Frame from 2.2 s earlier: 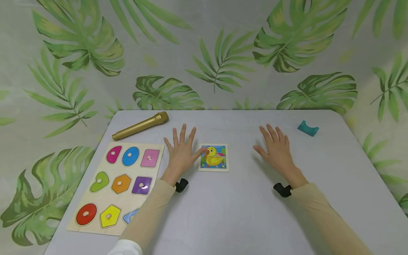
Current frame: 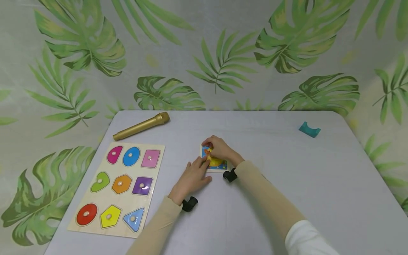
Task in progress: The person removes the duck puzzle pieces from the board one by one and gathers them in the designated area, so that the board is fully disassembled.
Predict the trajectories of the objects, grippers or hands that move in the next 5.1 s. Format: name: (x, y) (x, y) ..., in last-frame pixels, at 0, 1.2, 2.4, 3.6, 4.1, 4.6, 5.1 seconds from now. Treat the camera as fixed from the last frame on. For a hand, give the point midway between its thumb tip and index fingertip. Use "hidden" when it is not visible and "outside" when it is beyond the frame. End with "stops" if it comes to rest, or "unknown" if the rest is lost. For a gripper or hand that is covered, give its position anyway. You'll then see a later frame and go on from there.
jigsaw piece with orange duck beak: (206, 150) (210, 147) (238, 148) stops
jigsaw piece with duck head: (214, 151) (214, 151) (214, 151) (215, 151) (214, 151) (214, 150) (232, 144)
right hand: (210, 150) (213, 143) (241, 145) (215, 151) (215, 150) (217, 147) (236, 139)

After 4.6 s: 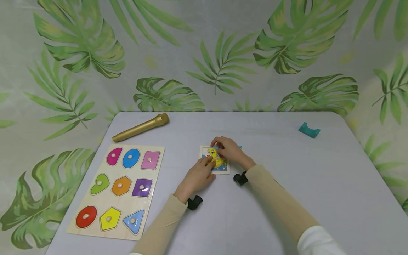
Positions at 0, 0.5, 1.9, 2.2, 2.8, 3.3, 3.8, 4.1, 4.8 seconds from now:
jigsaw piece with duck head: (214, 151) (232, 145) (247, 150) stops
jigsaw piece with blue sky: (223, 151) (223, 151) (223, 151) (223, 151) (223, 152) (223, 152) (223, 152) (222, 151) (247, 147)
right hand: (217, 148) (235, 140) (252, 147) (246, 146) (223, 154) (225, 155) (225, 155) (224, 153) (249, 144)

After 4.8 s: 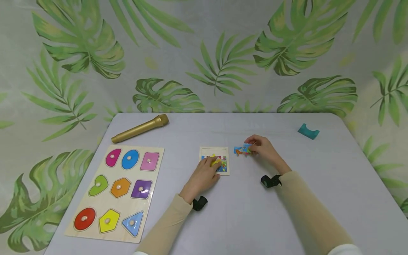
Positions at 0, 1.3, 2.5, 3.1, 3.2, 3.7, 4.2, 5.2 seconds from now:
jigsaw piece with blue sky: (247, 148) (257, 152) stops
jigsaw piece with duck tail and pink patch: (223, 160) (223, 160) (223, 159) (223, 158) (224, 157) (246, 157) (261, 162) (260, 162)
right hand: (249, 145) (262, 149) (226, 158) (224, 157) (225, 156) (248, 152) (263, 157) (253, 155)

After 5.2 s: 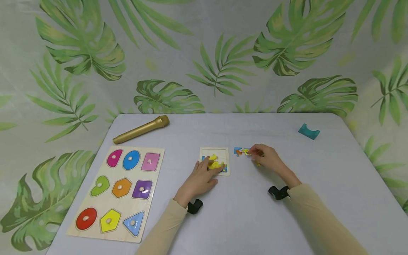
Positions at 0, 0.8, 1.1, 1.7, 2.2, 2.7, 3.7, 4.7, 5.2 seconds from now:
yellow duck body jigsaw piece: (214, 160) (214, 161) (214, 160) (214, 159) (214, 159) (239, 157) (249, 162) stops
right hand: (253, 155) (220, 158) (219, 157) (217, 155) (218, 154) (242, 151) (252, 156) (230, 155) (214, 158)

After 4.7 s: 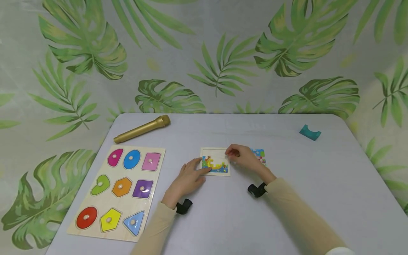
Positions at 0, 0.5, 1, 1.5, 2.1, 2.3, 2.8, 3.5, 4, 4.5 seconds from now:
jigsaw piece with duck chest and greenery: (206, 161) (207, 160) (206, 160) (207, 159) (230, 158) (237, 159) (239, 161) (238, 162) hidden hidden
right hand: (230, 156) (215, 158) (213, 158) (210, 157) (233, 154) (239, 155) (241, 157) (240, 159) (225, 164) (225, 163)

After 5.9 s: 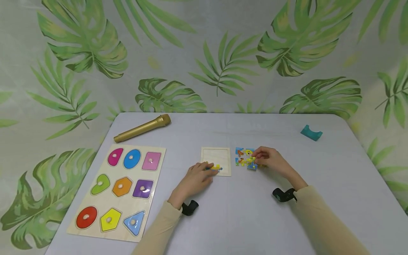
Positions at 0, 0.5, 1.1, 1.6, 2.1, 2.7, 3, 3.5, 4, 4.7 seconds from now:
blue water corner jigsaw piece: (252, 165) (262, 173) (264, 175) stops
jigsaw piece with duck belly and water: (216, 168) (216, 168) (216, 168) (216, 168) (215, 168) (214, 168) (214, 167) (234, 166) (249, 169) (252, 174)
right hand: (256, 158) (264, 166) (265, 169) (240, 164) (221, 165) (219, 167) (219, 165) (238, 161) (253, 163) (254, 169)

